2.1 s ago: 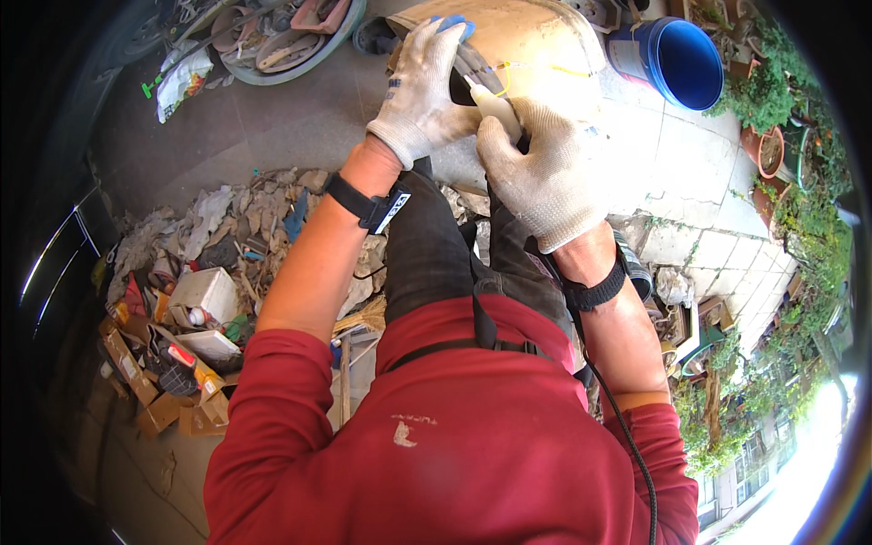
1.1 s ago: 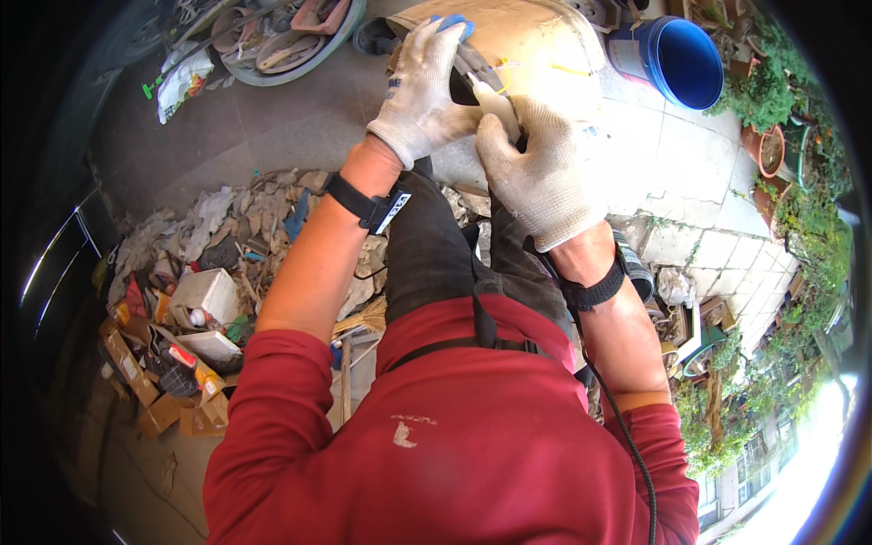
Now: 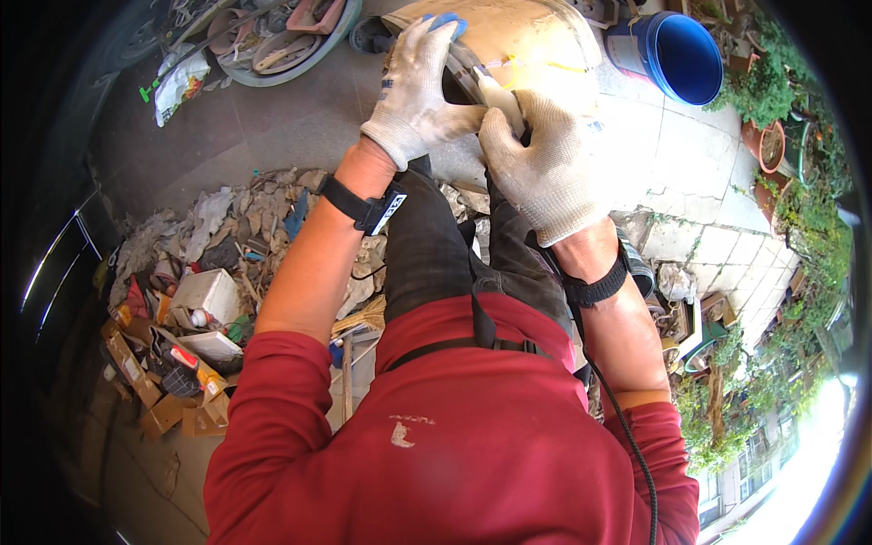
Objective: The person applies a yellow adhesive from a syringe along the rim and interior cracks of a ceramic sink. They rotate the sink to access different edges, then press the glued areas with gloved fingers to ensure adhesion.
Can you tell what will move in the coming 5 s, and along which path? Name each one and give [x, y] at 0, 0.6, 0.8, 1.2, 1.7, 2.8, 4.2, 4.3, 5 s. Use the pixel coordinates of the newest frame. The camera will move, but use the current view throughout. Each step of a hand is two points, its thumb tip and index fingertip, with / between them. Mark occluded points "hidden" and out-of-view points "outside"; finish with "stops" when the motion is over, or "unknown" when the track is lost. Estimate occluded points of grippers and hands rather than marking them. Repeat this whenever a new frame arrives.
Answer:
large tan rectangular ceramic basin: [507, 53] [507, 52] [508, 53] [506, 52] [506, 51] [503, 58] [506, 74] stops
small white glue bottle with yellow cap: [500, 101] [503, 100] [497, 100] [506, 96] [503, 85] [523, 93] [559, 96] [560, 98] [569, 98]
left hand: [497, 120]/[461, 24] [495, 120]/[459, 24] [495, 120]/[459, 23] [495, 121]/[458, 23] [496, 120]/[458, 25] [487, 117]/[454, 21] [484, 119]/[447, 21] [481, 116]/[448, 20] [476, 111]/[447, 17]
right hand: [499, 111]/[507, 118] [497, 109]/[506, 119] [498, 109]/[506, 118] [501, 108]/[508, 115] [501, 120]/[502, 102] [524, 106]/[536, 118] [555, 103]/[559, 110] [558, 103]/[561, 112] [565, 105]/[567, 117]

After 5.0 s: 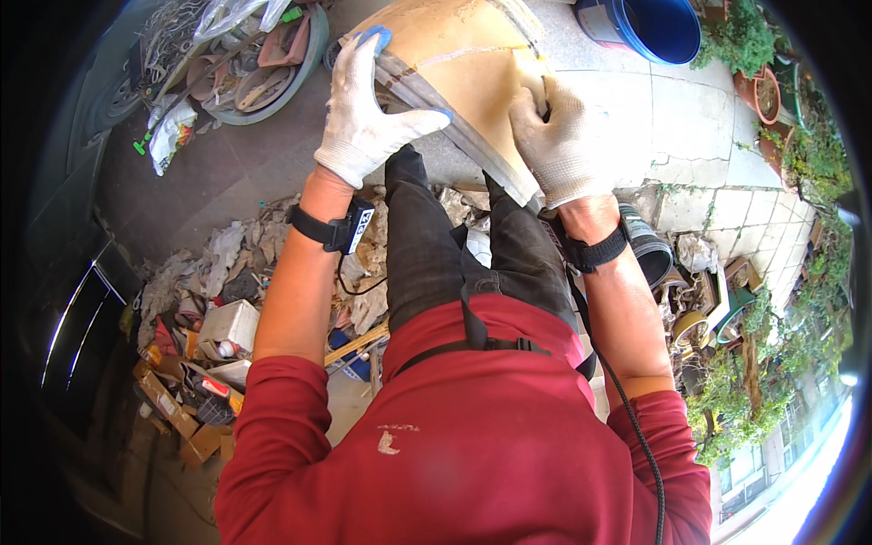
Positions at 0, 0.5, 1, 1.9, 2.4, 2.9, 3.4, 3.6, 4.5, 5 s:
large tan rectangular ceramic basin: [458, 72] [456, 72] [457, 72] [457, 72] [471, 77] [483, 75] [466, 91] [491, 69] [453, 79] [451, 75]
small white glue bottle with yellow cap: [526, 82] [521, 79] [522, 78] [528, 78] [604, 138] [586, 161] hidden hidden hidden hidden
right hand: [521, 90]/[529, 102] [517, 87]/[522, 98] [516, 85]/[523, 98] [518, 88]/[525, 100] [620, 143]/[622, 136] [600, 169]/[589, 162] [538, 170]/[534, 159] [547, 164]/[538, 151] [563, 119]/[557, 111] [554, 113]/[556, 96]

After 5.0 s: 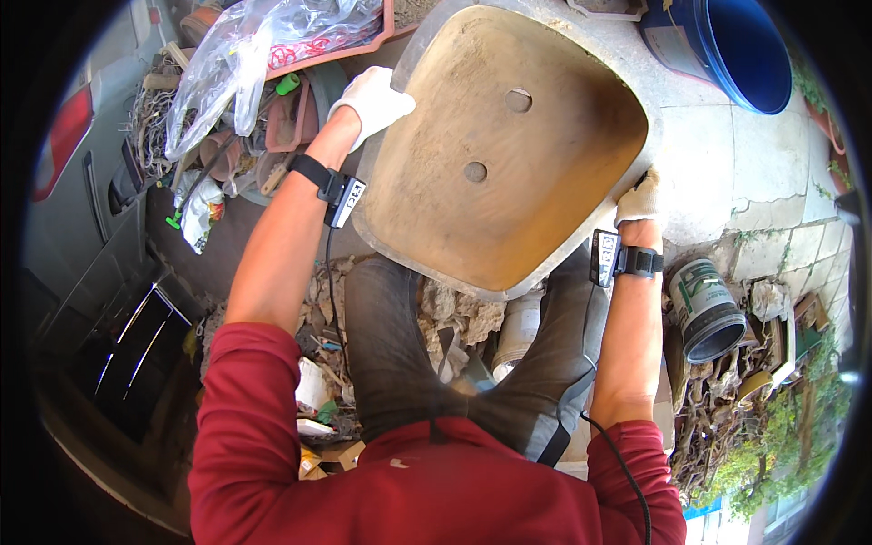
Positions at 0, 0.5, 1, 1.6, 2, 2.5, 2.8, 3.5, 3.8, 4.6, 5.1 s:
small white glue bottle with yellow cap: hidden [669, 200] [522, 337] [280, 456] [125, 497] hidden hidden hidden hidden hidden [291, 529]
left hand: [409, 105]/[391, 88] [392, 131]/[367, 91] [272, 322]/[270, 301] [283, 482]/[279, 458] [115, 498]/[131, 503] unknown
right hand: [631, 182]/[632, 158] [671, 194]/[679, 187] [517, 346]/[521, 321] [284, 452]/[293, 437] [214, 493]/[208, 474] [222, 532]/[210, 519] outside unknown

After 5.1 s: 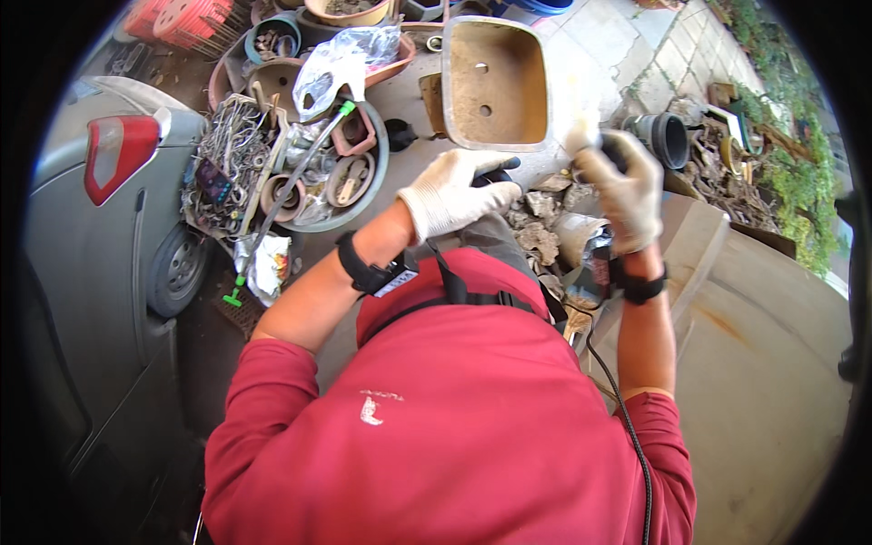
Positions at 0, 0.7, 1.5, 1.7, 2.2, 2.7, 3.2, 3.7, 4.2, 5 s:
small white glue bottle with yellow cap: [583, 135] [488, 167] [515, 94] [499, 70] [468, 63] [463, 56] [465, 56] [474, 67] [477, 72] [449, 44]
left hand: [511, 190]/[510, 161] [480, 184]/[470, 181] [442, 125]/[418, 120] [442, 107]/[422, 102] [439, 110]/[412, 106] [443, 114]/[415, 110] [444, 114]/[416, 110] [442, 115]/[413, 111] stops
right hand: [583, 151]/[584, 144] [488, 178]/[484, 172] [513, 93]/[510, 103] [496, 68]/[497, 79] [467, 56]/[461, 72] [464, 49]/[455, 61] [466, 49]/[457, 63] [476, 61]/[467, 73] [477, 66]/[470, 77] [451, 41]/[442, 56]

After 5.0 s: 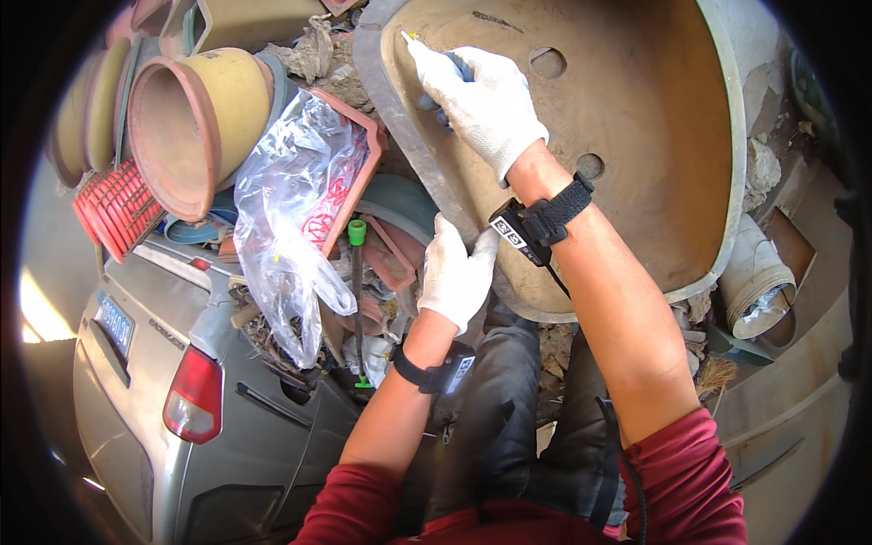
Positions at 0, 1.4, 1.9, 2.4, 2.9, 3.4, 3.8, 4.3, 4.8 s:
small white glue bottle with yellow cap: [428, 63] [403, 61] [663, 170] [722, 210] [609, 258] [599, 255] [628, 186] [592, 114] [604, 122]
left hand: [491, 233]/[441, 216] [479, 235]/[456, 213] [486, 220]/[453, 202] [476, 212]/[442, 192] [472, 206]/[436, 187] [470, 205]/[434, 184] [470, 205]/[434, 185] [474, 209]/[436, 192] [473, 210]/[435, 194]
right hand: [423, 59]/[435, 94] [393, 60]/[416, 87] [658, 187]/[656, 154] [717, 223]/[713, 207] [608, 276]/[614, 261] [596, 272]/[601, 256] [623, 186]/[614, 193] [592, 110]/[583, 122] [605, 115]/[594, 124]

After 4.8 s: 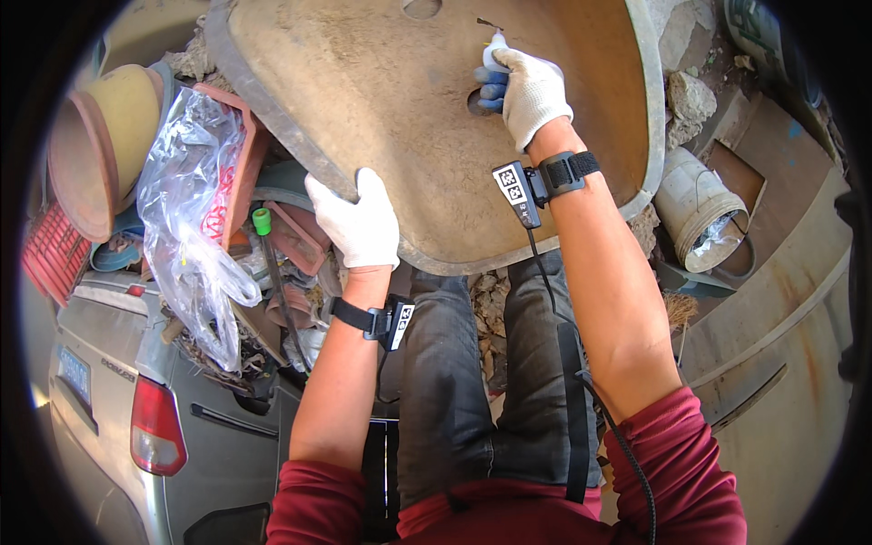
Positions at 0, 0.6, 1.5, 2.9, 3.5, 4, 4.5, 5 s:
small white glue bottle with yellow cap: [496, 54] [550, 81] [551, 97] [465, 36] [504, 54] [572, 160] [477, 357] outside
left hand: [361, 170]/[322, 163] [357, 170]/[322, 159] [355, 167]/[316, 154] [369, 169]/[323, 162] [371, 171]/[330, 163] [385, 167]/[329, 153] [490, 369]/[482, 327] outside
right hand: [495, 46]/[485, 58] [553, 74]/[542, 80] [558, 84]/[538, 99] [469, 34]/[449, 45] [507, 48]/[492, 57] [561, 180]/[555, 149] [497, 388]/[499, 352] outside

